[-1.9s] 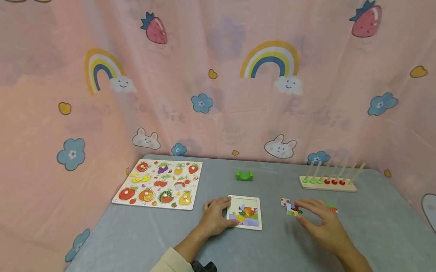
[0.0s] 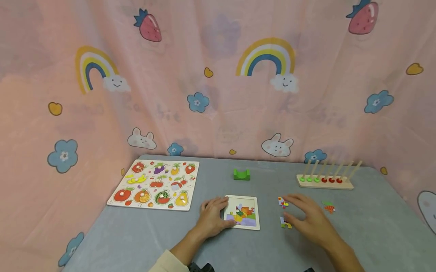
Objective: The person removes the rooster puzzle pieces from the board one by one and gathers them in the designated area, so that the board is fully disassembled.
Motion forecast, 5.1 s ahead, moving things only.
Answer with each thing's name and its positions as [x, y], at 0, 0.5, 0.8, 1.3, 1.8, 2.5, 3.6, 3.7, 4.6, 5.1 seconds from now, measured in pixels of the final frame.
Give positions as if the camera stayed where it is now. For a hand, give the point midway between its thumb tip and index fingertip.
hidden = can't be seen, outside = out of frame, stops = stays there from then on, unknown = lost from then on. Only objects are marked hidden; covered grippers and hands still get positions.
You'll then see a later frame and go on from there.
green, orange and lavender puzzle piece: [240, 211] [240, 211] [240, 211] [240, 211] [240, 212] [241, 211] [240, 210] [240, 211] [252, 202] [273, 203]
right hand: [286, 205] [265, 198] [252, 199] [247, 203] [248, 208] [249, 209] [247, 209] [247, 209] [260, 202] [278, 202]

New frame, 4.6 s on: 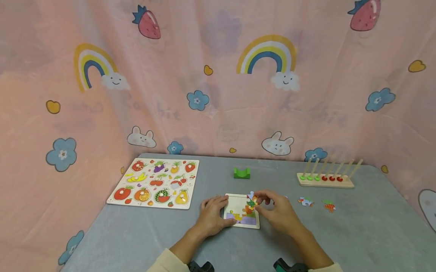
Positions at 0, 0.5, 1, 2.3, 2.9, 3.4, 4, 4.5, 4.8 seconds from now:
green, orange and lavender puzzle piece: [252, 200] [273, 201] [296, 206] [313, 222] stops
right hand: [260, 201] [279, 200] [301, 203] [317, 220] [319, 218] [309, 200] [282, 190] [268, 190] [260, 192]

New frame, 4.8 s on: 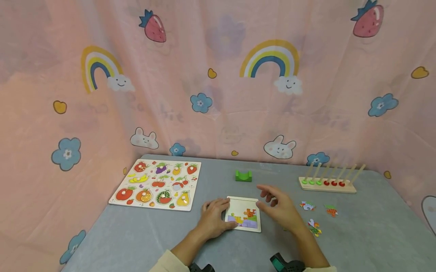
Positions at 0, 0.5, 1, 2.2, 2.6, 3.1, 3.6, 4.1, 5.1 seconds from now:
orange rooster puzzle piece: [249, 213] [249, 213] [250, 213] [249, 213] [250, 211] [252, 206] [266, 204] [285, 205] [325, 219]
right hand: [262, 195] [256, 207] [254, 213] [255, 211] [256, 209] [260, 203] [274, 202] [294, 203] [332, 216]

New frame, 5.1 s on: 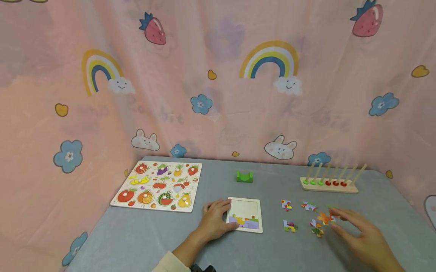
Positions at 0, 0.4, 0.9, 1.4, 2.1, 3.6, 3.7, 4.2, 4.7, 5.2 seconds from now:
orange rooster puzzle piece: [327, 219] [339, 224] [339, 231] stops
right hand: [333, 216] [344, 222] [345, 227] [346, 228] [334, 209] [245, 206] [244, 207] [242, 212] [243, 216] [241, 216]

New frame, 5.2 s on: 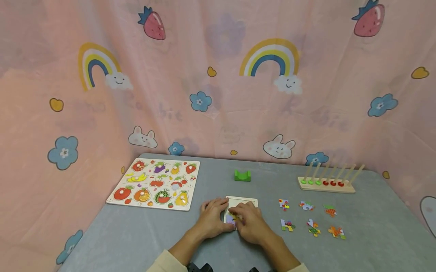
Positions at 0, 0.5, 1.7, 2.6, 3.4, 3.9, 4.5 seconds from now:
lavender and yellow corner puzzle piece: [231, 219] [231, 220] [240, 213] [277, 220] [295, 239] [294, 246] [293, 249]
right hand: [239, 215] [239, 218] [247, 209] [284, 218] [302, 237] [301, 243] [298, 246]

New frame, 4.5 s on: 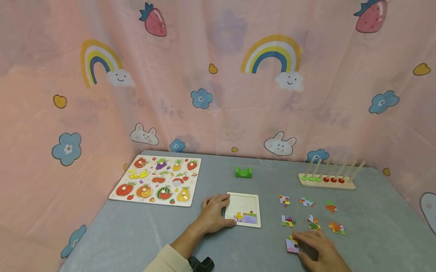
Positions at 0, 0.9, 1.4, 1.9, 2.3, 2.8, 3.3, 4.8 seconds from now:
right hand: [299, 242] [298, 241] [291, 226] [269, 212] [255, 206] [250, 206] [250, 211] [248, 217]

